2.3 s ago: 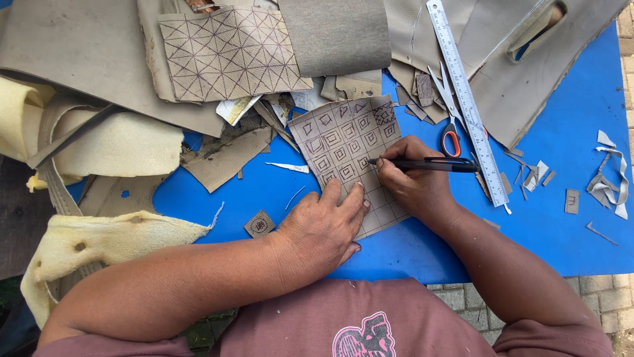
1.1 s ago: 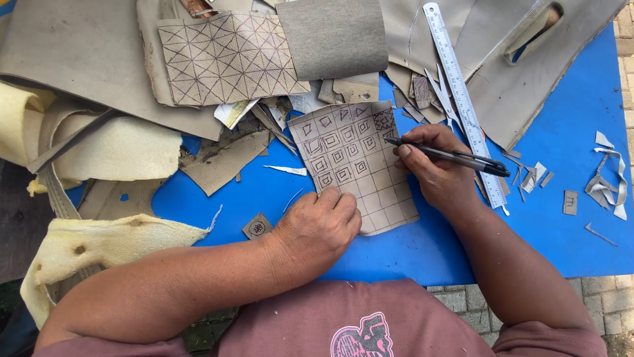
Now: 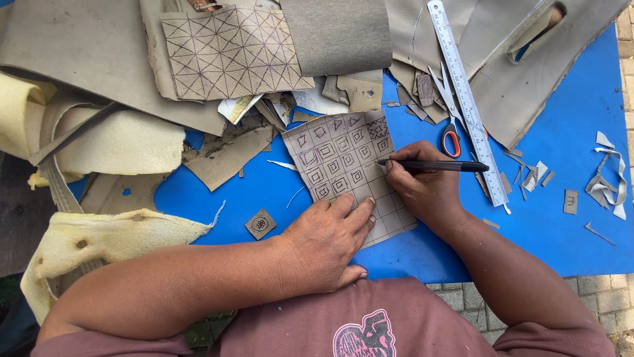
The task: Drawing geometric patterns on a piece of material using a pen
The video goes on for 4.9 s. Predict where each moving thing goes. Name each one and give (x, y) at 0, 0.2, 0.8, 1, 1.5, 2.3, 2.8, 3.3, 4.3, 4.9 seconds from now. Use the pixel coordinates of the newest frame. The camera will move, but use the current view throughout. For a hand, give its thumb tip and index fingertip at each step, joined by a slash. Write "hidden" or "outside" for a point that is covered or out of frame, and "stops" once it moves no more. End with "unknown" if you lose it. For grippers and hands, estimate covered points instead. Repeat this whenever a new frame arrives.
black pen: (436, 166) (424, 173) (436, 169) (439, 166) (436, 167) (423, 173) (425, 169) (439, 170) (433, 172) (431, 170)
right hand: (390, 162)/(394, 159) (381, 169)/(383, 166) (393, 166)/(393, 165) (395, 167)/(395, 168) (392, 165)/(391, 165) (380, 169)/(381, 166) (380, 169)/(382, 165) (394, 168)/(397, 168) (387, 168)/(388, 167) (385, 168)/(386, 166)

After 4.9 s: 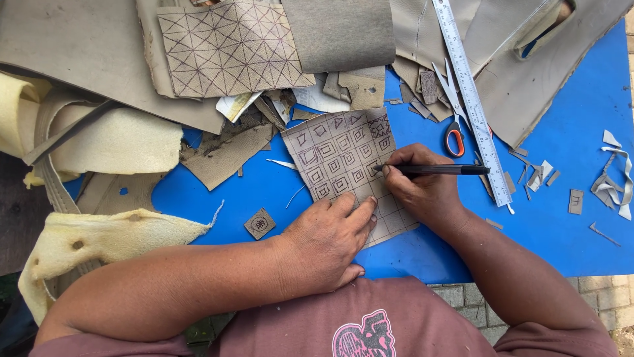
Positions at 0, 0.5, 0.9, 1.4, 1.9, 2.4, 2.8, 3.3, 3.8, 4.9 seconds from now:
black pen: (434, 170) (439, 167) (442, 167) (438, 165) (451, 168) (446, 162) (458, 152) (453, 154) (453, 154) (436, 157)
gridded leather piece with nested square drawings: (353, 177) (354, 176) (353, 176) (353, 176) (355, 177) (361, 184) (363, 177) (366, 176) (367, 178) (360, 175)
left hand: (362, 274)/(372, 218) (363, 275)/(372, 219) (363, 275)/(372, 219) (364, 276)/(371, 218) (372, 249)/(378, 202) (310, 127)/(334, 103) (317, 117)/(330, 105) (325, 110)/(331, 106) (322, 112)/(332, 102) (360, 258)/(387, 215)
right hand: (387, 167)/(388, 165) (394, 166)/(395, 164) (395, 165)/(397, 164) (390, 163)/(391, 163) (415, 142)/(413, 133) (399, 145)/(408, 132) (400, 147)/(413, 130) (401, 147)/(412, 131) (399, 147)/(412, 129) (394, 150)/(410, 124)

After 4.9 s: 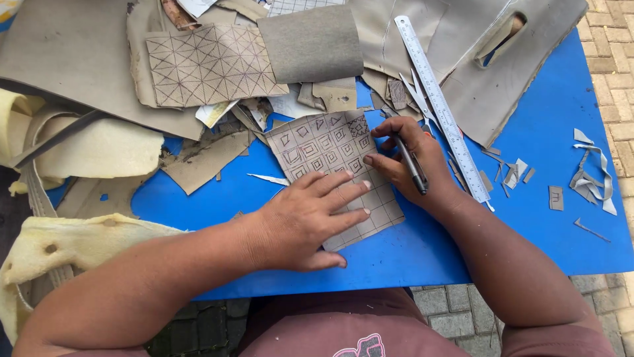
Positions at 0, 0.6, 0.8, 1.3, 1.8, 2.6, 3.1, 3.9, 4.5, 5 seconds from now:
black pen: (408, 159) (409, 153) (398, 163) (431, 167) (421, 171) (424, 167) (429, 168) (432, 168) (424, 170) (425, 169)
gridded leather piece with nested square drawings: (337, 178) (334, 190) stops
left hand: (342, 261)/(364, 214) (360, 275)/(367, 236) (357, 285)/(368, 221) (359, 288)/(370, 206) (363, 291)/(363, 217) (358, 297)/(363, 215) (357, 296)/(365, 216) stops
right hand: (368, 155)/(381, 130) (371, 144)/(375, 127) (366, 157)/(367, 140) (384, 161)/(384, 154) (375, 169)/(378, 168) (376, 176)/(382, 174) (385, 168)/(389, 169) (383, 164)/(385, 163) (377, 165)/(382, 164) (377, 166)/(381, 164)

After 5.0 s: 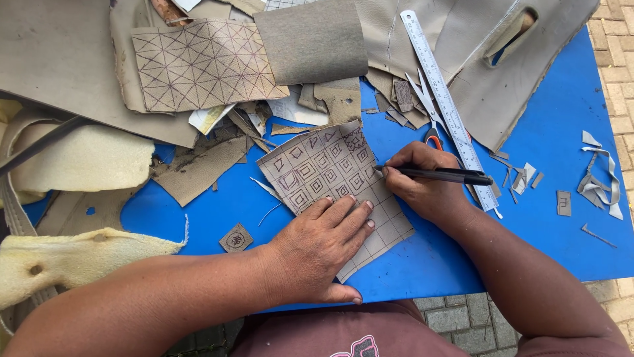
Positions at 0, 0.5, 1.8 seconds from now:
left hand: (359, 304)/(371, 224) (352, 329)/(382, 259) (367, 313)/(374, 232)

